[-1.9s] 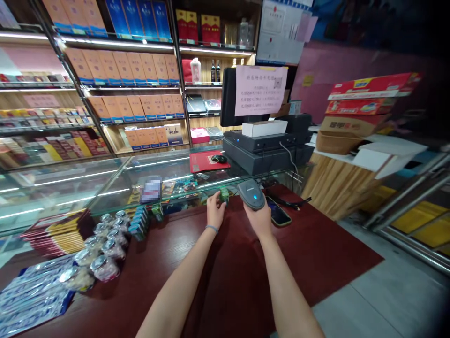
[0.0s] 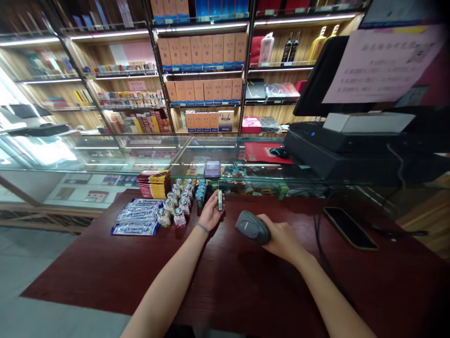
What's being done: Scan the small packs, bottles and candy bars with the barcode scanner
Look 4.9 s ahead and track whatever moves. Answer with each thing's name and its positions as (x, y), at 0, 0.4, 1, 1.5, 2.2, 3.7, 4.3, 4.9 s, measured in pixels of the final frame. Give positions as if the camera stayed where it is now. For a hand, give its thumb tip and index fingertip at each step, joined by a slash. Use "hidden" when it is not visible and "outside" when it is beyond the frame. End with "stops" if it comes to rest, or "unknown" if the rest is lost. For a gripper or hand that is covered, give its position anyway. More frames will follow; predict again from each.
gray handheld barcode scanner: (252, 227) (259, 220) (267, 215) (268, 215) (280, 208) (327, 201) (277, 207) (248, 232)
small green pack: (220, 200) (219, 197) (215, 193) stops
small green pack: hidden hidden hidden hidden hidden (281, 193) (225, 205) (216, 204)
left hand: (218, 196)/(218, 190) (223, 198)/(218, 190) (219, 194)/(213, 189) (219, 191)/(213, 186) (222, 202)/(211, 191) (284, 198)/(280, 190) (224, 202)/(223, 194) (214, 200)/(214, 195)
right hand: (263, 237)/(256, 222) (266, 229)/(262, 216) (271, 225)/(268, 212) (272, 224)/(270, 212) (279, 217)/(283, 207) (318, 207)/(323, 201) (277, 217)/(281, 205) (259, 241)/(253, 230)

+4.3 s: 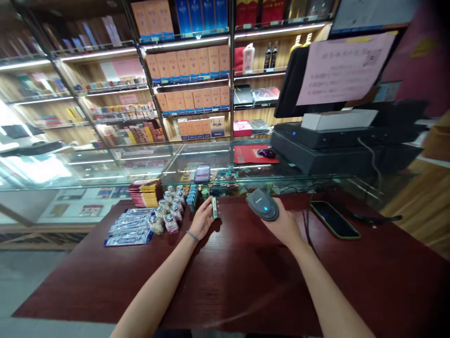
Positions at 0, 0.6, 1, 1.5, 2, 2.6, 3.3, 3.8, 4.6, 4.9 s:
gray handheld barcode scanner: (262, 205) (236, 232) (243, 221) (248, 217) (248, 218) (250, 215) (295, 193) (308, 193) (295, 195) (277, 200)
small green pack: (214, 207) (206, 207) (206, 205) (204, 201) stops
small green pack: hidden hidden hidden hidden hidden hidden hidden (272, 187) (254, 195) (220, 216)
left hand: (213, 205)/(213, 198) (204, 203)/(204, 199) (209, 206)/(204, 199) (208, 202)/(202, 198) (208, 200)/(200, 193) (212, 208)/(199, 198) (257, 195)/(251, 186) (272, 193)/(269, 183) (251, 195)/(246, 188) (219, 213)/(216, 203)
right hand: (262, 215)/(266, 202) (247, 239)/(241, 229) (251, 230)/(247, 219) (254, 225)/(250, 215) (254, 226)/(251, 215) (253, 223)/(253, 213) (290, 203)/(296, 195) (300, 202)/(306, 196) (289, 203)/(296, 196) (273, 209)/(278, 197)

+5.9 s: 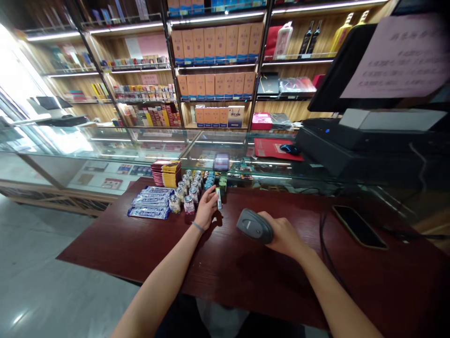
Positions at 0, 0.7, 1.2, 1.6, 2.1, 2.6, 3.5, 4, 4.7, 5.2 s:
gray handheld barcode scanner: (255, 226) (267, 211) (267, 212) (266, 212) (271, 208) (282, 206) (278, 208) (263, 218) (258, 222) (279, 203)
small green pack: (219, 198) (220, 194) (223, 192) (223, 191) (225, 194) (225, 194) (223, 192) (222, 194) (223, 193) (237, 197)
left hand: (218, 195)/(215, 187) (222, 196)/(217, 191) (224, 195)/(221, 189) (225, 196)/(221, 188) (232, 202)/(231, 199) (239, 219)/(241, 220) (226, 195)/(222, 187) (222, 190)/(221, 185) (223, 190)/(222, 184) (237, 196)/(234, 187)
right hand: (265, 235)/(256, 222) (270, 220)/(268, 208) (270, 219)/(269, 205) (270, 220)/(268, 206) (273, 217)/(273, 206) (282, 215)/(283, 205) (278, 216)/(279, 207) (271, 227)/(265, 212) (268, 231)/(260, 218) (279, 211)/(284, 204)

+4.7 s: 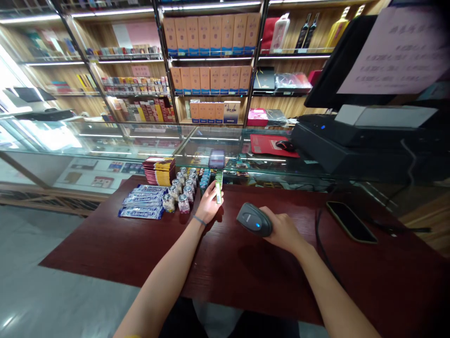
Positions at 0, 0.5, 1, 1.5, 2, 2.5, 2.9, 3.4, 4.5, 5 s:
gray handheld barcode scanner: (254, 220) (275, 201) (325, 193) (332, 194) (329, 194) (329, 194) (314, 195) (296, 198) (258, 215) (253, 221)
small green pack: (219, 192) (233, 195) (277, 185) (287, 181) (287, 180) hidden hidden hidden hidden hidden
left hand: (218, 189)/(217, 182) (233, 194)/(230, 184) (276, 190)/(269, 183) (285, 184)/(281, 180) (284, 184)/(281, 179) (280, 186)/(274, 178) (242, 189)/(235, 182) (224, 193)/(219, 180) (222, 187)/(220, 180) (221, 187)/(220, 179)
right hand: (264, 229)/(256, 216) (275, 209)/(280, 201) (315, 198)/(326, 197) (319, 198)/(330, 199) (317, 199)/(329, 197) (317, 198)/(328, 198) (302, 198)/(312, 198) (286, 202)/(295, 202) (266, 223)/(263, 208) (264, 229)/(257, 219)

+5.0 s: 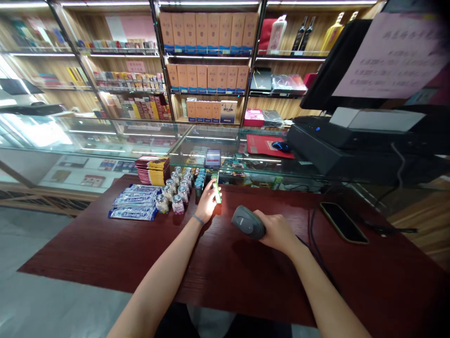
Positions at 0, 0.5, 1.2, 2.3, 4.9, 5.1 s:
gray handheld barcode scanner: (248, 223) (260, 210) (326, 196) (326, 197) hidden (260, 209)
small green pack: (215, 181) (215, 181) (215, 181) (215, 181) (224, 191) (228, 189)
small green pack: (217, 193) (218, 192) (263, 187) (275, 185) hidden hidden
left hand: (217, 187)/(215, 179) (217, 187)/(214, 178) (268, 190)/(261, 186) (276, 188)/(271, 182) (223, 184)/(223, 179) (226, 188)/(222, 176)
right hand: (259, 231)/(253, 220) (265, 219)/(264, 208) (311, 200)/(322, 199) (311, 200)/(324, 199) unknown

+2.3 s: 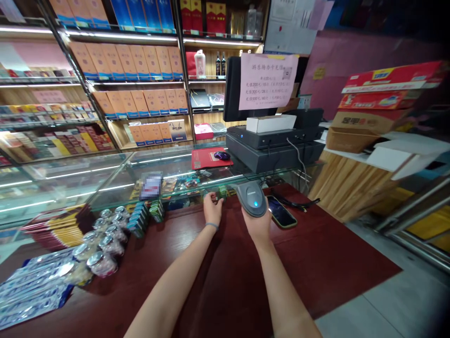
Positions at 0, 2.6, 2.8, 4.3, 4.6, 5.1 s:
gray handheld barcode scanner: (252, 198) hidden (204, 229) (256, 195) (256, 195) (247, 196)
small green pack: (157, 212) (167, 222) (170, 218) (223, 195) (223, 195) (223, 198)
left hand: (221, 199)/(215, 194) (160, 216)/(164, 208) (164, 220)/(161, 205) (225, 201)/(221, 198) (224, 201)/(221, 198) (197, 205)/(191, 198)

